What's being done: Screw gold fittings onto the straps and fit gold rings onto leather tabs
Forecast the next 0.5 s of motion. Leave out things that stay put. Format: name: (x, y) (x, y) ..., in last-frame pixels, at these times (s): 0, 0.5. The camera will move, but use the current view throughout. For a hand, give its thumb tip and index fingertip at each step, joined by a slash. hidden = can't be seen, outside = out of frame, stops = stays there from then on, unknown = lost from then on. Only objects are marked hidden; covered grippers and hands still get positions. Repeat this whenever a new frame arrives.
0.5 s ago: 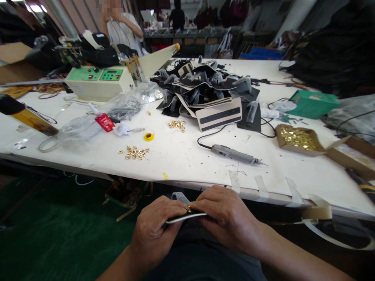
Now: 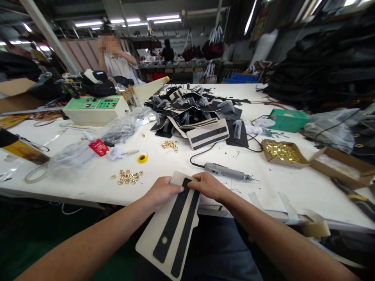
black and beige leather panel with wrapped handle: (172, 226) (176, 210)

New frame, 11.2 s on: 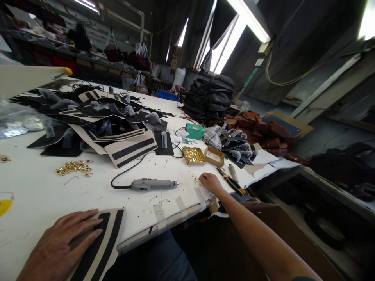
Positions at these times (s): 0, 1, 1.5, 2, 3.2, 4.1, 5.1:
black and beige leather panel with wrapped handle: (98, 246) (98, 249) (98, 251) (97, 252) stops
right hand: (201, 178)/(200, 181) (205, 186)/(204, 186) (203, 186)/(203, 187) (201, 185)/(201, 187) (198, 181)/(199, 183) (195, 177)/(198, 181) (197, 189)/(196, 189)

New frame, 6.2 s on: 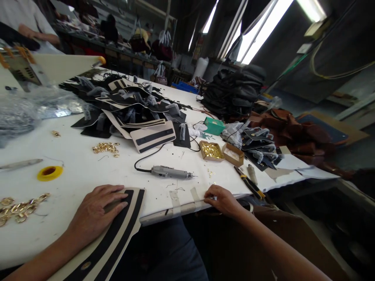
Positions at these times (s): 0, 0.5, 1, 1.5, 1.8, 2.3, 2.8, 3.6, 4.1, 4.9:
black and beige leather panel with wrapped handle: (112, 234) (109, 241) (109, 238) (111, 243) (111, 245) (111, 246) (111, 246) (112, 241) (112, 240) (109, 248)
grey electric screwdriver: (172, 173) (172, 173) (172, 173) (172, 173) (172, 173) (172, 173) (172, 173) (170, 172) (158, 159) (134, 165)
right hand: (206, 199)/(206, 200) (202, 199)/(203, 201) (200, 196)/(201, 197) (127, 197)/(129, 201) (123, 196)/(123, 200) (124, 196)/(124, 199) (125, 196)/(127, 197) (162, 175)/(163, 168) (152, 156)/(146, 160) (99, 177)/(113, 180)

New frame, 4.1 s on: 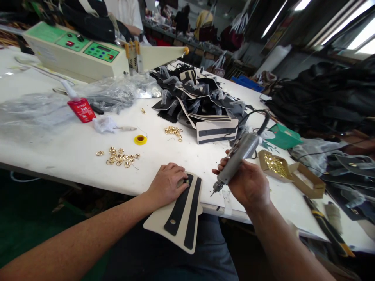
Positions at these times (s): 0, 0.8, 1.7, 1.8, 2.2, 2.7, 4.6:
black and beige leather panel with wrapped handle: (178, 212) (177, 217) (177, 217) (177, 218) (178, 219) (183, 222) (171, 232)
grey electric screwdriver: (237, 159) (220, 159) (215, 163) (213, 164) (216, 163) (219, 164) (220, 173)
left hand: (187, 183)/(188, 178) (187, 183)/(188, 178) (188, 181)/(187, 178) (188, 181)/(187, 178) (190, 183)/(189, 178) (190, 183)/(189, 179) (138, 216)/(129, 207)
right hand: (242, 156)/(228, 157) (196, 160)/(197, 165) (189, 166)/(193, 168) (187, 167)/(192, 169) (191, 166)/(194, 169) (195, 169)/(197, 168) (208, 231)/(207, 211)

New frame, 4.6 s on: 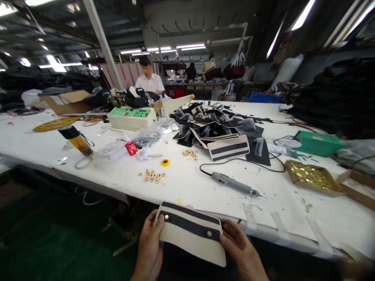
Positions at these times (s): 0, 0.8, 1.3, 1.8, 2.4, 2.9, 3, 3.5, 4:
black and beige leather panel with wrapped handle: (190, 233) (190, 256) (188, 245) (181, 229) (186, 223) stops
left hand: (164, 214)/(158, 211) (178, 234)/(183, 223) (175, 227)/(175, 214) (170, 215)/(169, 203) (178, 216)/(180, 208) (179, 215)/(183, 211) (180, 216)/(184, 211) (178, 214)/(181, 207) (170, 208)/(176, 201)

